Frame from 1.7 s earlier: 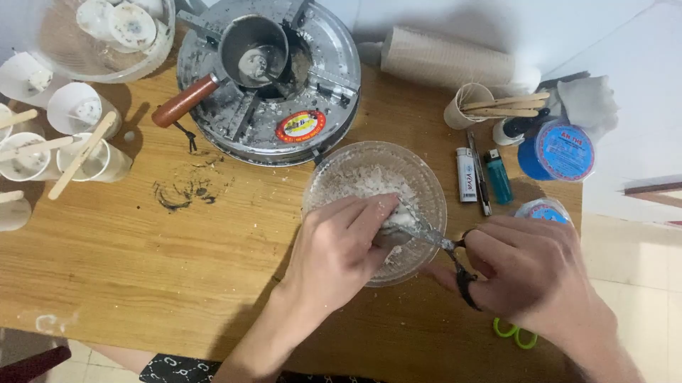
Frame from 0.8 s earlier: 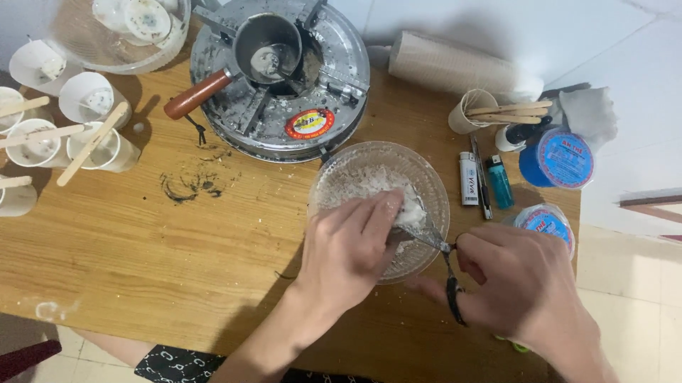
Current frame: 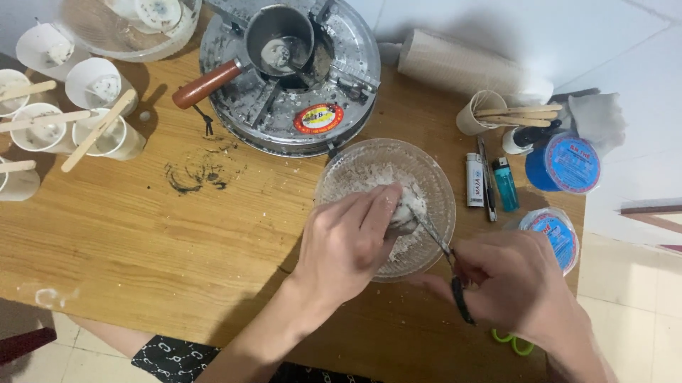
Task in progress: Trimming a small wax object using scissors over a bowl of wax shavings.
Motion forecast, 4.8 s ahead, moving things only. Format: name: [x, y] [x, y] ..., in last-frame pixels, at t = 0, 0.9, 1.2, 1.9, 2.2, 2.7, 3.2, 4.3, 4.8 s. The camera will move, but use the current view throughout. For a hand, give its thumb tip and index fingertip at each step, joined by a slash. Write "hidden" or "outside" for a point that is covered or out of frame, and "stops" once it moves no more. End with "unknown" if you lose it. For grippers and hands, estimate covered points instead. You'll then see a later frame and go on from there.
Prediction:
black-handled metal scissors: [445, 251] [447, 242] [447, 236] [439, 227] [438, 235] [439, 230] [442, 233] [444, 235] [438, 235]
small white wax candle with wick: [401, 216] [406, 211] [397, 202] [396, 192] [397, 201] stops
left hand: [369, 211]/[394, 195] [387, 193]/[394, 194] [398, 195]/[391, 181] [383, 173]/[394, 166] [386, 176]/[387, 179] [386, 180]/[388, 189] [380, 193]/[388, 182] [387, 200]/[397, 183] [391, 208]/[396, 184]
right hand: [415, 281]/[478, 284] [418, 290]/[490, 278] [420, 280]/[488, 265] [407, 271]/[472, 259] [404, 264]/[473, 268] [402, 280]/[480, 266] [410, 278]/[475, 266] [417, 276]/[474, 272] [405, 286]/[468, 267]

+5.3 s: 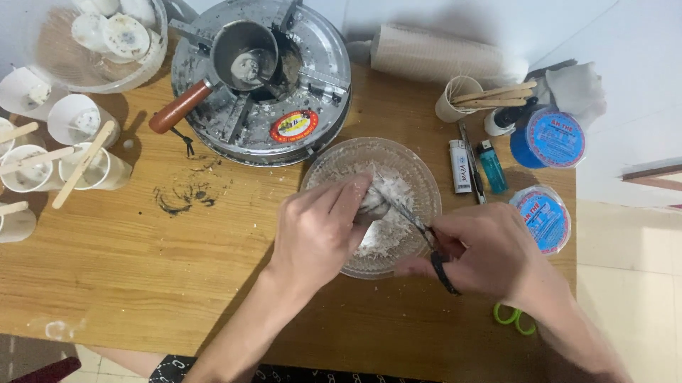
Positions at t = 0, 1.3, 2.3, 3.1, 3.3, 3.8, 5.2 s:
black-handled metal scissors: [425, 232] [423, 235] [436, 222] [425, 224] [425, 224] [437, 213] [414, 218]
small white wax candle with wick: [372, 203] [370, 201] [374, 202] [385, 205] [383, 207] [385, 237] [392, 242]
left hand: [372, 204]/[372, 181] [359, 196]/[368, 176] [383, 204]/[368, 182] [358, 212]/[379, 186] [383, 206]/[377, 186] [372, 256]/[395, 224] [421, 274]/[422, 222]
right hand: [402, 272]/[462, 259] [395, 270]/[464, 261] [430, 256]/[470, 228] [406, 267]/[462, 216] [408, 261]/[453, 223] [417, 253]/[457, 197] [445, 250]/[463, 193]

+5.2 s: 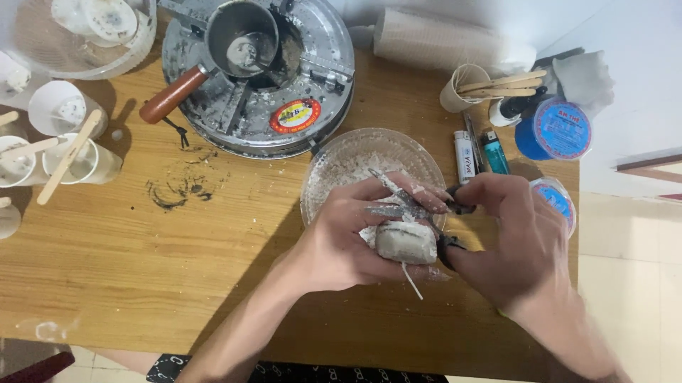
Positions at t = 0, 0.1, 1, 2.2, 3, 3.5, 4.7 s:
black-handled metal scissors: [421, 214] [421, 212] [442, 249] [436, 237] [434, 235] [435, 240] [429, 222]
small white wax candle with wick: [405, 242] [404, 240] [411, 269] [384, 218] [376, 211] [375, 207] [376, 224]
left hand: [436, 276]/[436, 221] [436, 279]/[435, 225] [435, 307]/[444, 259] [391, 220]/[384, 217] [389, 206]/[356, 224] [367, 203]/[382, 188] [420, 258]/[413, 223]
right hand: [453, 246]/[473, 189] [451, 234]/[473, 188] [453, 323]/[427, 240] [444, 275]/[488, 249] [441, 280]/[486, 254] [434, 287]/[488, 260] [451, 255]/[436, 207]

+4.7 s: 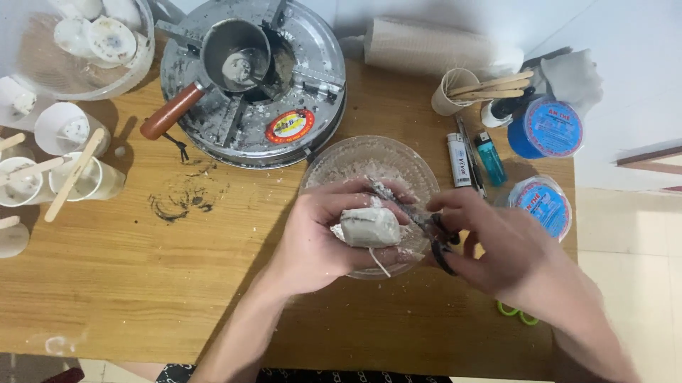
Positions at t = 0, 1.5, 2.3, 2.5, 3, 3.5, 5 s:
small white wax candle with wick: [369, 228] [367, 241] [353, 204] [363, 208] [374, 212] [374, 219] [387, 209]
left hand: [412, 259]/[404, 225] [417, 276]/[411, 236] [392, 220]/[379, 193] [376, 216]/[356, 218] [369, 211]/[366, 199] [390, 228]/[396, 201] [392, 206]/[365, 221]
right hand: [447, 256]/[431, 209] [445, 250]/[437, 250] [437, 274]/[469, 243] [424, 283]/[464, 253] [441, 261]/[468, 259] [452, 261]/[463, 241] [449, 250]/[483, 227]

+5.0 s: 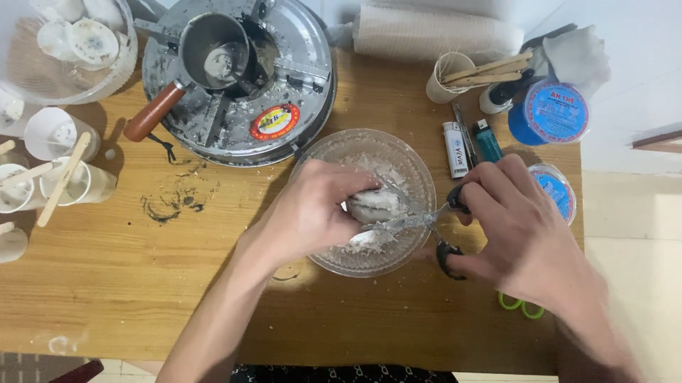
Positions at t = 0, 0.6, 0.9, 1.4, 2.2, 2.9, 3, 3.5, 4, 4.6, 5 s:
left hand: [378, 203]/[348, 219] [351, 199]/[343, 215] [344, 202]/[337, 211] [350, 200]/[347, 220] [345, 196]/[341, 209] [353, 201]/[344, 209] [348, 203]/[344, 204] [342, 203]/[337, 210] [340, 210]/[341, 205] [341, 202]/[339, 206] [368, 199]/[339, 210]
right hand: [441, 246]/[475, 222] [420, 246]/[474, 222] [442, 241]/[478, 226] [427, 243]/[473, 230] [424, 243]/[469, 233] [432, 234]/[469, 234] [426, 236]/[474, 234] [413, 237]/[470, 233] [406, 249]/[461, 229] [407, 239]/[466, 230] [416, 236]/[468, 234]

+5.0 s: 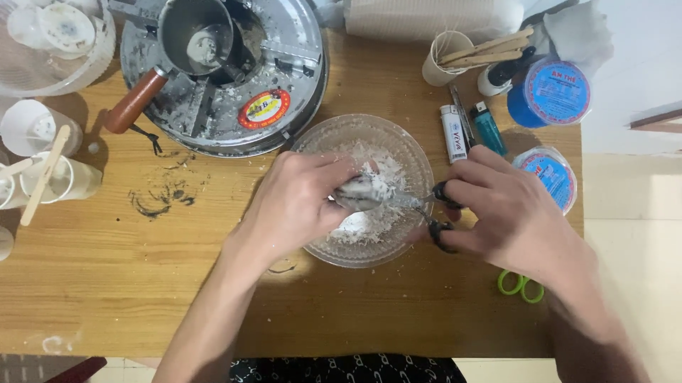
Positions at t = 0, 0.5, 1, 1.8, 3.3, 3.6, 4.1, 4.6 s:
left hand: [363, 187]/[334, 200] [353, 176]/[337, 196] [333, 203]/[335, 200] [327, 200]/[330, 194] [349, 172]/[332, 197] [338, 178]/[329, 197] [345, 178]/[328, 193] [338, 181]/[330, 193]
right hand: [413, 224]/[467, 221] [417, 231]/[474, 227] [415, 241]/[466, 225] [406, 234]/[468, 221] [412, 239]/[467, 227] [420, 231]/[465, 218] [420, 221]/[469, 221] [406, 233]/[466, 225]

